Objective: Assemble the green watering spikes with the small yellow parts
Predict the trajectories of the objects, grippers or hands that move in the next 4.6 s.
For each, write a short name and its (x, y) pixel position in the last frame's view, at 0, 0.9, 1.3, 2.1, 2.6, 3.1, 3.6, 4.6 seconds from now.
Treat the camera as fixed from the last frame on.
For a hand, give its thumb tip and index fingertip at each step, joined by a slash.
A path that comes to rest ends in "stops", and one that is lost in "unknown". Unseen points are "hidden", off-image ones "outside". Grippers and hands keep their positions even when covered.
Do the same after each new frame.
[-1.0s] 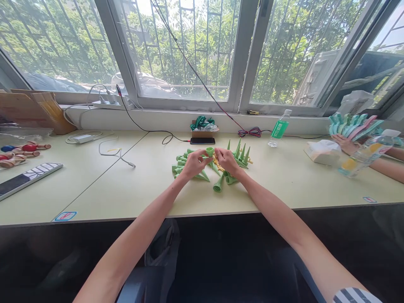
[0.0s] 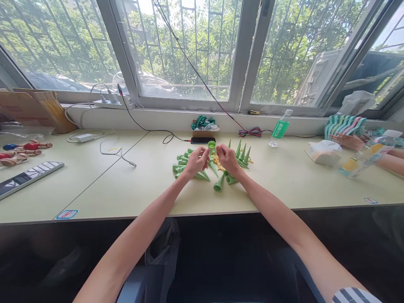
green watering spike: (211, 148) (210, 151) (211, 150) (210, 154) (212, 156) (210, 153) stops
left hand: (212, 149)/(208, 155) (213, 152)/(214, 157) (215, 158)/(216, 152) (210, 149)/(209, 163) (213, 154)/(209, 159) (213, 156)/(211, 151) (205, 144)/(209, 162) (215, 159)/(214, 153)

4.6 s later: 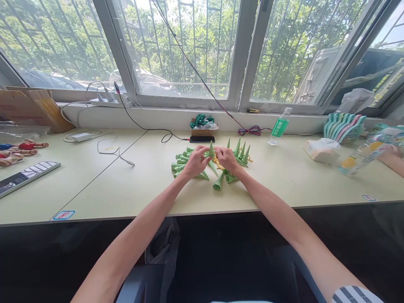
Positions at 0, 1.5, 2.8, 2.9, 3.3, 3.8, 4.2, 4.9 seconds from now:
left hand: (214, 158)/(214, 152) (213, 150)/(208, 150) (212, 156)/(214, 148) (210, 154)/(211, 145) (210, 145)/(209, 162) (213, 153)/(210, 160) (214, 156)/(209, 154) (213, 153)/(211, 148)

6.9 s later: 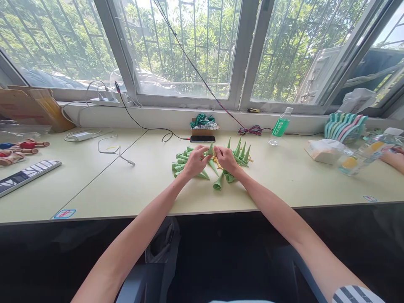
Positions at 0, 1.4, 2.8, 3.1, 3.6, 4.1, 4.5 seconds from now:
left hand: (214, 155)/(213, 153) (214, 153)/(210, 149) (214, 153)/(212, 148) (210, 145)/(210, 156) (214, 149)/(211, 159) (216, 156)/(214, 151) (215, 154)/(212, 146)

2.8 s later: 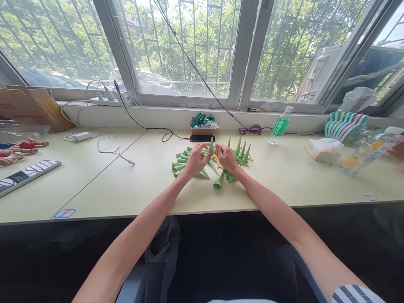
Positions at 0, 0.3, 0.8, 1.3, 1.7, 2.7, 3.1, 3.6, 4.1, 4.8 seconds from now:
green watering spike: (211, 147) (214, 148) (215, 154) (211, 154) (210, 149) (210, 147) (211, 147) (211, 148) stops
left hand: (214, 153)/(212, 147) (210, 145)/(209, 156) (213, 149)/(211, 159) (216, 156)/(214, 151) (215, 154)/(212, 146) (215, 152)/(215, 153) (216, 157)/(216, 147) (212, 157)/(215, 148) (209, 149)/(209, 153) (215, 154)/(212, 159)

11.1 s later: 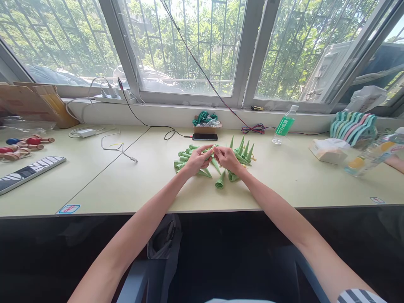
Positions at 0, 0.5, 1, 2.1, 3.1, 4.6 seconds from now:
green watering spike: (208, 153) (209, 153) (208, 153) (209, 155) (210, 165) (212, 156)
left hand: (215, 150)/(216, 146) (213, 145)/(216, 146) (215, 147)/(215, 146) (213, 147)/(215, 146) (214, 158)/(212, 155) (211, 153)/(210, 157)
right hand: (213, 147)/(217, 159) (213, 146)/(217, 158) (213, 146)/(216, 158) (213, 146)/(216, 159) (220, 147)/(226, 153) (220, 155)/(216, 157)

